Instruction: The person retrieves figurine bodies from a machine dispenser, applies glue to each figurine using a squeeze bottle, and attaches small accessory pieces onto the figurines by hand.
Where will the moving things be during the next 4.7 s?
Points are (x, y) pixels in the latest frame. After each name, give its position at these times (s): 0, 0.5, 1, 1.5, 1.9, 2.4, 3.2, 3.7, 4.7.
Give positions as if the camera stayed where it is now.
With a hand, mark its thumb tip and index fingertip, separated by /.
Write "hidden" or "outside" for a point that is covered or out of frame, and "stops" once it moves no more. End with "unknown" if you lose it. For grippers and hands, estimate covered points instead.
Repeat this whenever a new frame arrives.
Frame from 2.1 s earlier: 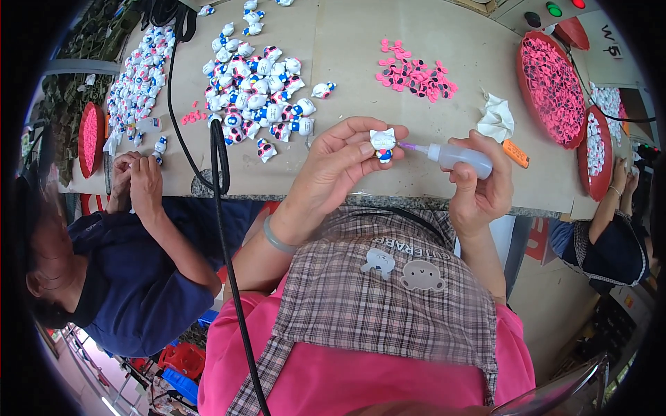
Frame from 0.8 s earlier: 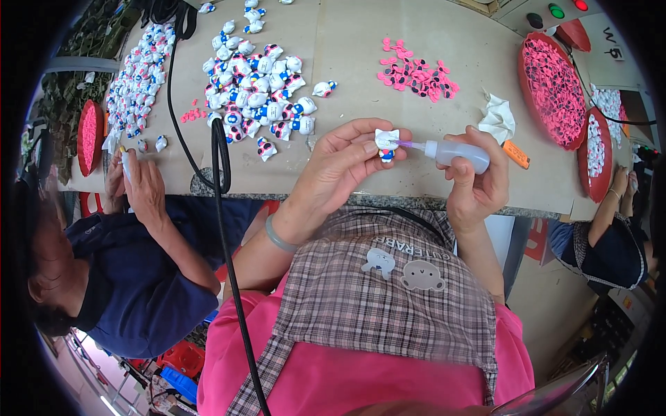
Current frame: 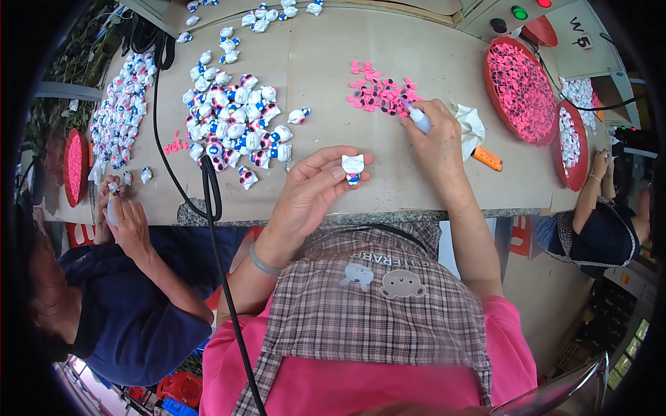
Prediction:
translucent glue squeeze bottle with purple nozzle: (418, 119) (442, 129) (426, 145) (416, 161) (419, 160) (419, 165) (413, 171) (413, 182) (409, 194)
white and blue cat figurine: (355, 168) (357, 170) (362, 173) (371, 197) (368, 193) (368, 193) (370, 180) (370, 175) (372, 185)
tiny pink toy sunglasses: hidden (410, 125) (405, 151) (390, 187) (388, 176) (387, 178) (376, 182) (376, 180) (374, 191)
right hand: (409, 117)/(415, 109) (421, 123)/(419, 122) (407, 138)/(402, 139) (389, 176)/(390, 155) (394, 166)/(395, 165) (392, 174)/(392, 176) (386, 179)/(390, 180) (381, 182)/(391, 183) (373, 194)/(381, 172)

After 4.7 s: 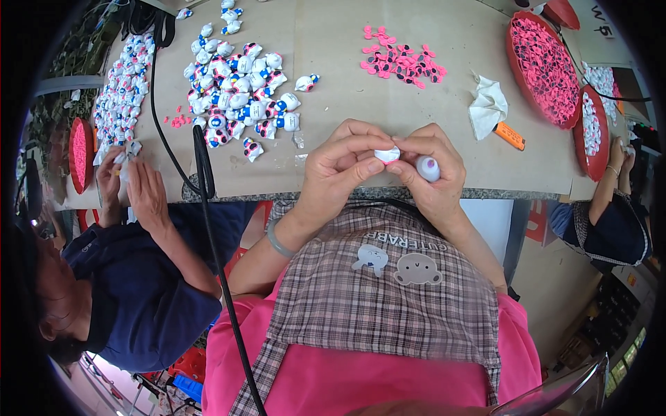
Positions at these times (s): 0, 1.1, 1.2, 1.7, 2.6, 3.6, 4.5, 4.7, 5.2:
translucent glue squeeze bottle with purple nozzle: (428, 167) (431, 132) (428, 132) (427, 129) (469, 123) (456, 147) stops
white and blue cat figurine: (387, 155) (236, 38) stops
left hand: (380, 166)/(390, 145) (254, 47)/(250, 33) (238, 40)/(237, 31) outside (367, 121)/(385, 106) (373, 141)/(375, 118) (370, 137)/(378, 119) stops
right hand: (388, 166)/(398, 142) (404, 128)/(399, 118) (402, 130)/(398, 120) (399, 129)/(394, 122) (465, 124)/(474, 99) (464, 155)/(472, 118) (458, 155)/(467, 119) (459, 157)/(469, 121) (463, 158)/(472, 121)

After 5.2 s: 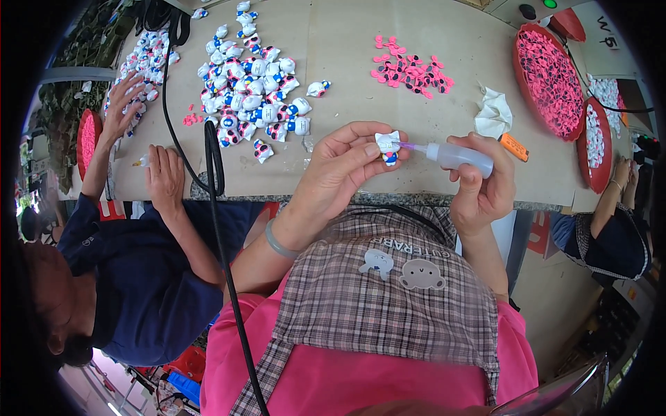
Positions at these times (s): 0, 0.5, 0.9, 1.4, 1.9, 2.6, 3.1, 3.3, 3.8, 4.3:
translucent glue squeeze bottle with purple nozzle: (459, 157) (459, 158) (458, 153) (486, 111) (452, 94) (456, 106) (442, 144) (439, 140) (432, 147) (427, 156)
white and blue cat figurine: (388, 147) (384, 143) (388, 145) (380, 142) (375, 142) (376, 142) (386, 144) (389, 146) (390, 150) (385, 149)
tiny pink toy sunglasses: hidden hidden hidden hidden hidden (440, 107) (398, 152) (394, 155) (395, 156) (386, 157)
left hand: (375, 144)/(390, 127) (370, 140)/(386, 123) (373, 140)/(390, 123) (365, 138)/(383, 121) (362, 139)/(379, 122) (362, 140)/(379, 122) (379, 150)/(386, 123) (382, 154)/(389, 126) (389, 161)/(396, 135) (384, 159)/(391, 136)
right hand: (467, 167)/(477, 132) (465, 164)/(474, 134) (469, 158)/(472, 126) (475, 108)/(483, 98) (452, 93)/(449, 82) (454, 110)/(445, 99) (409, 155)/(407, 146) (405, 155)/(416, 141) (407, 153)/(420, 139) (395, 156)/(412, 141)

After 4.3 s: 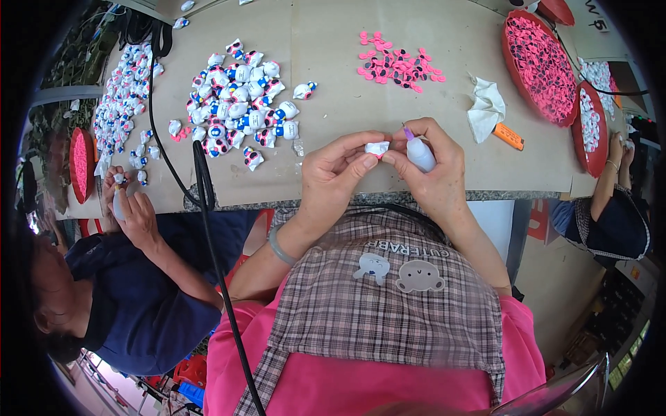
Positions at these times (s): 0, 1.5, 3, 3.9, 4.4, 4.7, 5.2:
translucent glue squeeze bottle with purple nozzle: (419, 153) (422, 171) (427, 172) (428, 182) (427, 180) (427, 187) (422, 188)
white and blue cat figurine: (376, 149) (381, 158) (384, 152) (386, 160) (385, 158) (386, 153) (394, 151)
tiny pink toy sunglasses: (378, 157) (383, 165) (389, 156) (394, 163) stops
left hand: (375, 159)/(381, 135) (379, 169)/(382, 146) (385, 166)/(384, 135) (390, 169)/(397, 146) (389, 170)/(393, 145) (389, 167)/(393, 143) (384, 165)/(390, 157)
right hand: (387, 155)/(403, 139) (387, 166)/(390, 150) (397, 162)/(391, 146) (398, 164)/(413, 155) (398, 164)/(412, 154) (398, 167)/(411, 159) (397, 166)/(410, 159)

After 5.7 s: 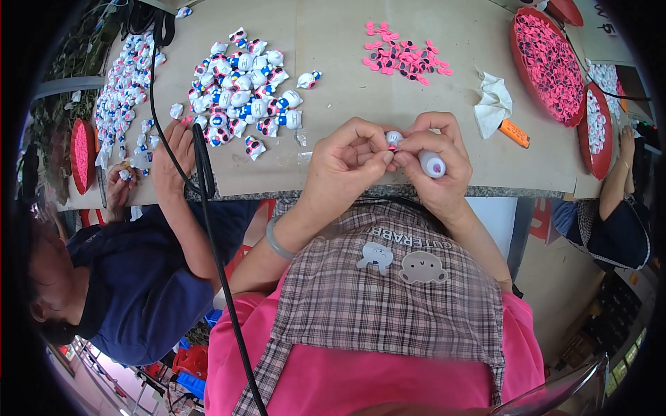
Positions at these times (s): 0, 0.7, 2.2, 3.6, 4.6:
translucent glue squeeze bottle with purple nozzle: (433, 164) (423, 173) (447, 151) (453, 156) (447, 164)
left hand: (387, 155)/(388, 145) (386, 151)/(391, 125) (389, 156)/(395, 129) unknown
right hand: (399, 152)/(404, 140) (404, 154)/(404, 143) (433, 161)/(451, 117) (449, 167)/(465, 124) (436, 174)/(460, 138)

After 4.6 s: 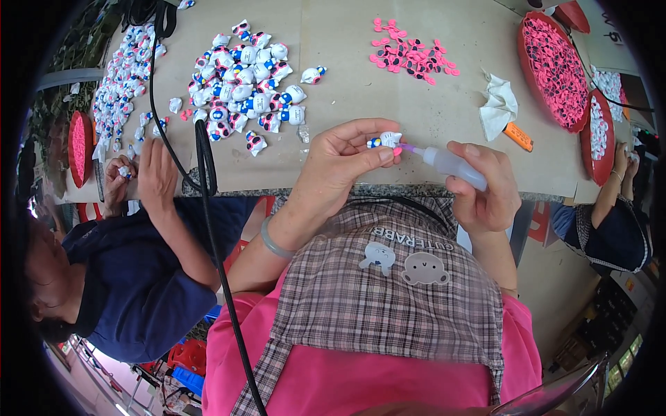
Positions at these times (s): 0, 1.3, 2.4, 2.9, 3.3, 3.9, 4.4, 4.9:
translucent glue squeeze bottle with purple nozzle: (454, 166) (457, 157) (455, 156) (460, 151) (456, 154) (450, 148) (436, 150) (433, 151)
white and blue cat figurine: (386, 140) (386, 142) (389, 144) (388, 142) (388, 142) (395, 144) (394, 152) (393, 154)
left hand: (389, 151)/(396, 126) (391, 155)/(396, 127) (392, 158)/(399, 132) (390, 155)/(396, 129) (390, 155)/(396, 129) (398, 161)/(402, 125) (400, 165)/(405, 136) (393, 160)/(402, 140)
right hand: (443, 176)/(469, 141) (448, 168)/(470, 131) (444, 165)/(466, 130) (452, 160)/(473, 127) (447, 163)/(469, 131) (417, 148)/(434, 129) (401, 155)/(419, 143) (398, 154)/(420, 144)

